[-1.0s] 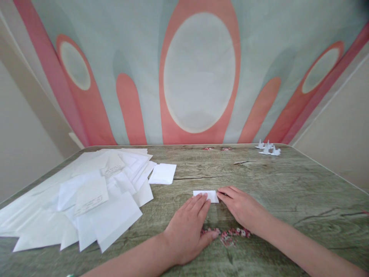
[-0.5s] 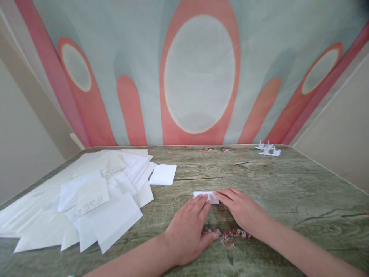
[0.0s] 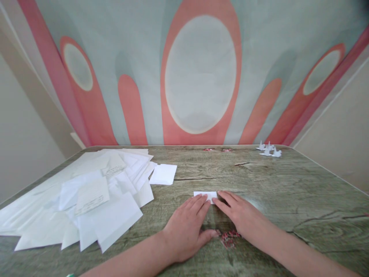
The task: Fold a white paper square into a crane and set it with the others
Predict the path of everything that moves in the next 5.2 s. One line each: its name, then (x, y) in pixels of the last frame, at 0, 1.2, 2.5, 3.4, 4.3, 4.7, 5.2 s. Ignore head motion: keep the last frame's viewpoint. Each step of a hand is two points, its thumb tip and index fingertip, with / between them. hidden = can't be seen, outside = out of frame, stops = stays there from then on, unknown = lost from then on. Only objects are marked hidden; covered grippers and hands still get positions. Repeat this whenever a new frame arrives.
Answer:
left hand: (217, 234)/(212, 203) (217, 235)/(210, 206) (206, 224)/(197, 205) (198, 207)/(198, 197) (197, 197)/(200, 198) (195, 200)/(200, 204) (195, 200)/(201, 201)
right hand: (233, 209)/(214, 199) (225, 212)/(213, 205) (226, 210)/(215, 206) (210, 209)/(210, 200) (210, 198)/(207, 201) (217, 199)/(206, 195) (212, 202)/(206, 200)

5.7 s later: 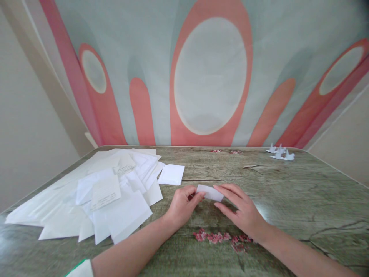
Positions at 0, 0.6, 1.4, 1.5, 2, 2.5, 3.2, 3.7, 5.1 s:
left hand: (203, 193)/(202, 201) (203, 193)/(203, 183) (202, 205)/(206, 206) (202, 205)/(206, 206) (205, 201)/(205, 204) (201, 192)/(203, 195) (227, 236)/(220, 200) unknown
right hand: (220, 204)/(215, 187) (218, 211)/(212, 200) (231, 200)/(215, 197) (230, 200)/(214, 196) (222, 202)/(215, 203) (220, 193)/(223, 200) (218, 192)/(222, 198) (219, 193)/(222, 197) (216, 190)/(214, 194)

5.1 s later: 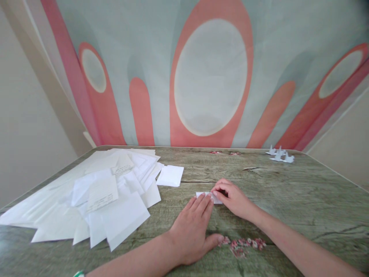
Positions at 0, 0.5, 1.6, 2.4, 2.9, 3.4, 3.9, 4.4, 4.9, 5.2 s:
right hand: (216, 192)/(213, 196) (215, 193)/(213, 196) (217, 196)/(213, 196) (217, 198)/(210, 198) (214, 206)/(207, 201) (225, 204)/(219, 204) (217, 205)/(210, 202) (217, 204)/(211, 203) (219, 194)/(214, 187) (213, 198)/(214, 190)

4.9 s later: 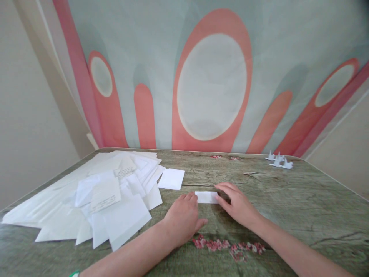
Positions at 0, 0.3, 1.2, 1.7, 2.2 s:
white folded paper square: (207, 197) (206, 198) (209, 202) stops
left hand: (207, 221)/(199, 203) (205, 211)/(199, 207) (201, 204)/(206, 198) (200, 200)/(205, 200) (202, 201)/(207, 200)
right hand: (219, 198)/(215, 190) (214, 202)/(215, 194) (215, 205)/(213, 206) (215, 214)/(209, 203) (214, 213)/(207, 205)

